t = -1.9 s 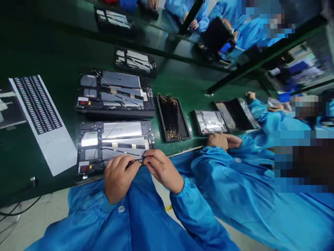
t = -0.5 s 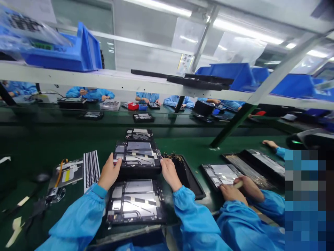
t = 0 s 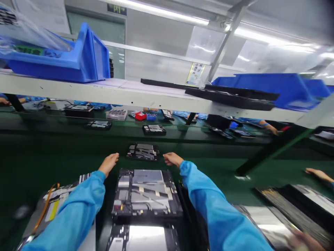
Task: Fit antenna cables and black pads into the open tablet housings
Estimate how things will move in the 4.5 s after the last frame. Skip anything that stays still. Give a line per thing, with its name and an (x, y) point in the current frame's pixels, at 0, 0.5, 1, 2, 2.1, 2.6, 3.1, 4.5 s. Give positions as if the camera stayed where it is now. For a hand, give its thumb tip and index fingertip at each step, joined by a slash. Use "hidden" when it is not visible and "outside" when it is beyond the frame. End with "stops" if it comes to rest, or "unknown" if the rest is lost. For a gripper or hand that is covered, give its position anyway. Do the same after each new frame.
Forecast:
open tablet housing: (143, 151) (142, 149) outside outside stops
left hand: (119, 151)/(119, 152) (126, 149)/(124, 149) outside outside/(77, 248) outside outside/(69, 242) outside outside
right hand: (162, 152)/(163, 152) (155, 147)/(156, 149) outside outside outside outside outside outside

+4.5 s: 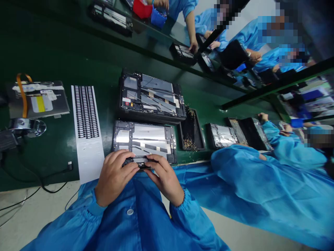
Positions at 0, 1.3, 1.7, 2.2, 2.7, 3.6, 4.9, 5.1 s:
left hand: (136, 167)/(138, 166) (137, 169)/(139, 166) (134, 172)/(141, 167) (129, 177)/(133, 167) (139, 166)/(137, 164) (79, 151)/(77, 134) (161, 163)/(161, 162) (161, 164)/(161, 162)
right hand: (147, 170)/(144, 164) (146, 171)/(143, 166) (145, 174)/(141, 167) (144, 170)/(141, 166) (146, 171)/(141, 164) (86, 140)/(88, 141) (170, 164)/(167, 166) (169, 163)/(166, 166)

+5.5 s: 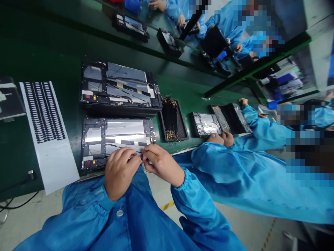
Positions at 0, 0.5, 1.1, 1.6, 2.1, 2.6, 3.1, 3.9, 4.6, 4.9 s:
open tablet housing: (118, 142) (118, 142) (118, 142) (118, 142) (118, 142) (118, 142) (119, 147) (122, 85) (105, 84) (105, 84)
left hand: (139, 160)/(140, 161) (141, 160)/(141, 161) (142, 159)/(141, 161) (142, 159)/(141, 161) (142, 160)/(143, 158) (105, 162)/(99, 146) (85, 165)/(73, 148) (73, 90)/(67, 76) (46, 159)/(44, 140) (51, 156)/(49, 139)
right hand: (145, 159)/(143, 162) (150, 161)/(148, 158) (148, 159)/(146, 159) (148, 161)/(145, 158) (150, 168)/(148, 159) (145, 170)/(143, 158) (150, 154)/(152, 141) (160, 101)/(159, 92) (57, 147)/(61, 148) (59, 142)/(60, 145)

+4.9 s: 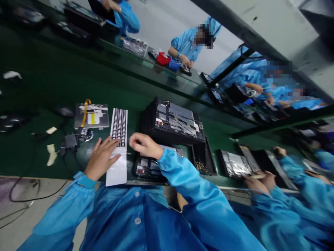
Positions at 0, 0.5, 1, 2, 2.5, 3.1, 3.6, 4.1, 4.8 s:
left hand: (119, 153)/(121, 142) (157, 181)/(160, 176) (151, 182)/(157, 180) (156, 176)/(159, 176) (157, 177)/(159, 177) (153, 181)/(158, 176) (121, 156)/(122, 144) (125, 155)/(127, 147) (177, 178)/(177, 176)
right hand: (132, 146)/(131, 148) (166, 183)/(165, 183) (161, 176)/(159, 177) (165, 178)/(163, 176) (164, 177)/(162, 177) (162, 186)/(159, 178) (124, 147)/(125, 148) (176, 160)/(176, 163) (183, 179)/(181, 179)

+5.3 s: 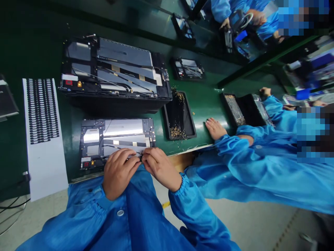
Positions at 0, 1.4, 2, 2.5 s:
left hand: (138, 161)/(139, 161) (139, 160)/(141, 161) (137, 163)/(140, 162) (118, 162)/(107, 142)
right hand: (143, 160)/(141, 160) (147, 161)/(144, 160) (149, 165)/(145, 157) (158, 156)/(159, 143)

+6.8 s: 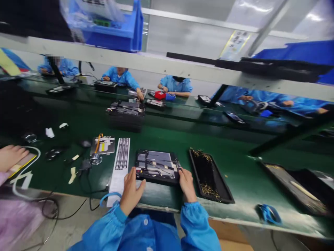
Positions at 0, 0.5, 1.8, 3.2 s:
left hand: (143, 180)/(136, 167) (81, 211)/(89, 205) (150, 186)/(152, 176) (153, 186)/(154, 178)
right hand: (179, 168)/(176, 167) (135, 184)/(134, 181) (159, 178)/(156, 177) (156, 176)/(155, 176)

